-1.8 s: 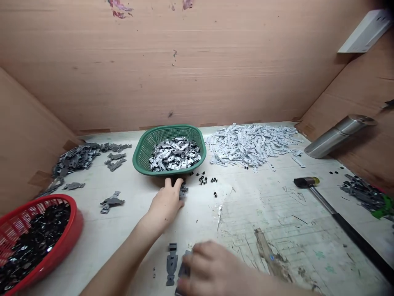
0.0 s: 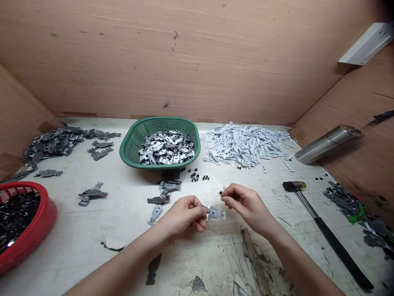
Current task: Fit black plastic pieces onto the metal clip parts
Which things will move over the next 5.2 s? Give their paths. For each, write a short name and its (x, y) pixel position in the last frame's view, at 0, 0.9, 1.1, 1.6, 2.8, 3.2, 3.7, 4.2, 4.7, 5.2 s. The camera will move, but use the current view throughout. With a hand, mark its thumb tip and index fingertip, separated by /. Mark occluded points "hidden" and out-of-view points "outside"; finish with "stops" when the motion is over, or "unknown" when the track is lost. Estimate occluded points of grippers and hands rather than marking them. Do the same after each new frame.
grey metal clip plate: (215, 214) (213, 202) (212, 205) stops
black plastic wheels on pin: (221, 193) (204, 202) (203, 205) stops
black plastic wheels on pin: hidden (205, 177) (204, 177) (216, 171) (220, 194) (226, 194) (225, 196) (224, 198) (223, 201) (217, 207)
left hand: (211, 209)/(202, 212) (205, 203)/(202, 210) (204, 203)/(199, 208) (204, 204)/(200, 210) (203, 202)/(198, 207) (203, 204)/(198, 208) stops
right hand: (225, 197)/(223, 200) (217, 187)/(216, 187) (209, 180)/(209, 180) (221, 175)/(218, 173) (224, 196)/(221, 194) (230, 197)/(228, 197) (234, 204)/(230, 207) (238, 200)/(231, 205) (229, 207)/(227, 210) (222, 214)/(219, 213)

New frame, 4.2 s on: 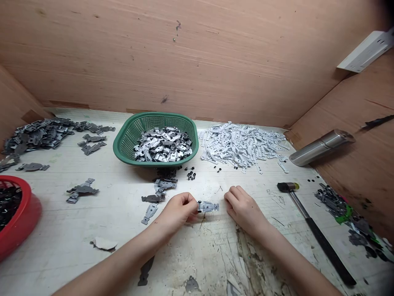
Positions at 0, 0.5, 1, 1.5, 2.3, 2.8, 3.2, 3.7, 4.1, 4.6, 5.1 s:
white clip cover strip: hidden hidden hidden hidden (218, 208) (210, 208) (211, 208) (210, 211) (207, 211) (207, 209) hidden
black plastic wheels on pin: (221, 199) (220, 202) (214, 207) (216, 206) (216, 208) (216, 210) (218, 209) (217, 212) (214, 214) (212, 211) hidden
left hand: (200, 204)/(194, 208) (200, 205)/(194, 208) (200, 206)/(195, 210) (203, 202)/(196, 208) (202, 204)/(196, 210) (201, 207)/(196, 211) (201, 207)/(198, 211) (206, 207)/(200, 210) (213, 209)/(204, 210) (209, 205)/(203, 207) (167, 185)/(172, 188)
right hand: (234, 201)/(228, 205) (225, 207)/(224, 210) (219, 214)/(216, 214) (281, 162)/(286, 159) (229, 207)/(224, 201) (221, 207)/(221, 204) (221, 206)/(223, 205) (216, 210)/(220, 217) (216, 213)/(216, 219) (214, 212)/(217, 216) (200, 154)/(204, 159)

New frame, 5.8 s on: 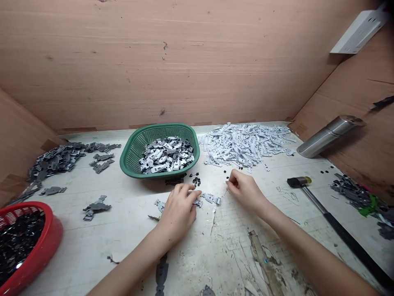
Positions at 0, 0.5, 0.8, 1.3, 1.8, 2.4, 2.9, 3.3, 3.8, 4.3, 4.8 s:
grey metal clip plate: (197, 202) (196, 202) (209, 212) (212, 220) (210, 216) (217, 213) (218, 214) (219, 217) stops
black plastic wheels on pin: (227, 179) (227, 190) (221, 197) (215, 209) (210, 212) (210, 216) (210, 217) (211, 220) stops
black plastic wheels on pin: hidden hidden hidden hidden hidden hidden hidden (228, 207) (227, 217) stops
left hand: (192, 203)/(201, 195) (199, 198)/(201, 202) (212, 211)/(214, 214) (210, 221)/(204, 225) (214, 210)/(206, 206) (211, 209)/(204, 207) (212, 212)/(205, 207) (212, 216)/(206, 209) stops
right hand: (230, 182)/(231, 186) (230, 195)/(229, 193) (226, 202)/(222, 202) (221, 213)/(218, 214) (220, 215)/(215, 219) (241, 165)/(235, 167) (244, 174)/(240, 174) (233, 212)/(233, 213) (229, 226)/(231, 225) (259, 165)/(263, 167) (255, 187)/(256, 188)

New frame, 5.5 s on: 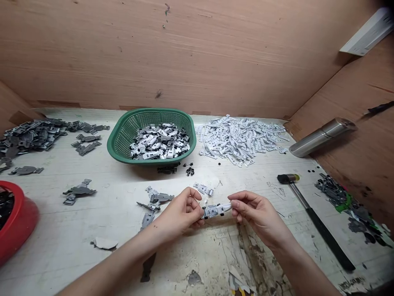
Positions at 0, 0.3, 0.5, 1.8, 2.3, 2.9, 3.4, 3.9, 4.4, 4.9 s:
grey metal clip plate: (212, 212) (213, 213) (214, 215) (213, 210) (211, 210) (210, 211) (207, 209) (173, 124) hidden hidden
grey metal clip plate: hidden hidden hidden hidden hidden hidden hidden (187, 217) (193, 213) (200, 209)
grey metal clip plate: (204, 189) (204, 189) (204, 189) (204, 189) (204, 189) (204, 189) (204, 189) (204, 189) (203, 197) (233, 213)
white clip cover strip: (222, 208) (221, 208) (222, 206) (215, 208) (213, 207) (211, 208) (208, 207) (176, 122) hidden hidden
left hand: (208, 208)/(201, 202) (209, 209)/(202, 203) (210, 209)/(203, 203) (208, 207)/(201, 200) (205, 207)/(200, 200) (204, 207)/(200, 201) (211, 208)/(207, 205) (190, 183)/(190, 175) (194, 205)/(205, 199) (201, 198)/(195, 200)
right hand: (234, 203)/(230, 199) (234, 203)/(229, 198) (233, 201)/(229, 197) (226, 206)/(227, 207) (221, 207)/(229, 212) (221, 208)/(222, 213) (217, 208)/(220, 214) (191, 124)/(190, 132) (206, 167)/(202, 168) (208, 172)/(202, 172)

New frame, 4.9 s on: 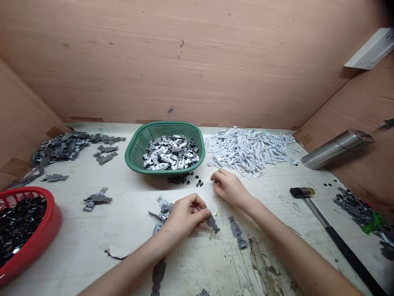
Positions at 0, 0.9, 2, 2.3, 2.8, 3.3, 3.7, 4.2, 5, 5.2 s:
grey metal clip plate: (211, 221) (215, 217) (221, 216) stops
white clip cover strip: hidden hidden hidden hidden hidden (241, 181) (245, 194) (247, 196) (225, 212) (223, 211)
black plastic wheels on pin: hidden hidden (204, 181) (226, 209) (227, 213) (226, 213) (227, 215) (227, 214) (228, 214) (227, 211)
left hand: (212, 210)/(205, 212) (217, 211)/(215, 224) (213, 213)/(208, 222) stops
right hand: (217, 183)/(211, 183) (225, 218)/(219, 221) (210, 187)/(208, 188) (234, 212)/(235, 216) (246, 190)/(244, 189) (246, 185)/(242, 180) (247, 199)/(246, 197) (250, 197)/(250, 199) (239, 211)/(240, 215) (235, 212)/(237, 218)

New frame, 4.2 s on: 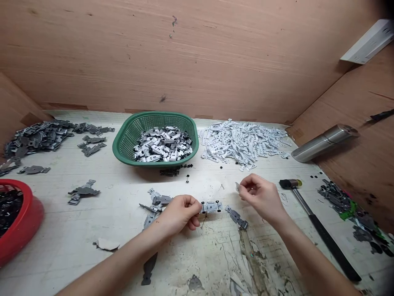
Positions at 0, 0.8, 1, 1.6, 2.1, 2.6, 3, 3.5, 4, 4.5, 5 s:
grey metal clip plate: (211, 206) (212, 207) (211, 205) (212, 209) (212, 207) (212, 207) (211, 206) (212, 209) (212, 209) (180, 127) hidden
white clip cover strip: (238, 187) (216, 203) (214, 202) (215, 205) (215, 205) (213, 205) (213, 204) (213, 206) (213, 207) (182, 125) hidden
left hand: (205, 204)/(198, 214) (207, 202)/(200, 213) (206, 202)/(200, 213) (205, 205)/(201, 216) (205, 203)/(201, 214) (207, 203)/(200, 213) (205, 201)/(199, 210) (208, 203)/(202, 211) (209, 205)/(203, 210) (196, 196)/(196, 194) (242, 289)/(253, 249)
right hand: (241, 188)/(241, 191) (230, 202)/(230, 206) (226, 203)/(227, 209) (226, 205)/(228, 209) (226, 205)/(228, 212) (223, 200)/(227, 208) (223, 203)/(229, 209) (222, 207)/(220, 209) (220, 207)/(224, 213) (197, 125)/(201, 139) (226, 167)/(219, 167)

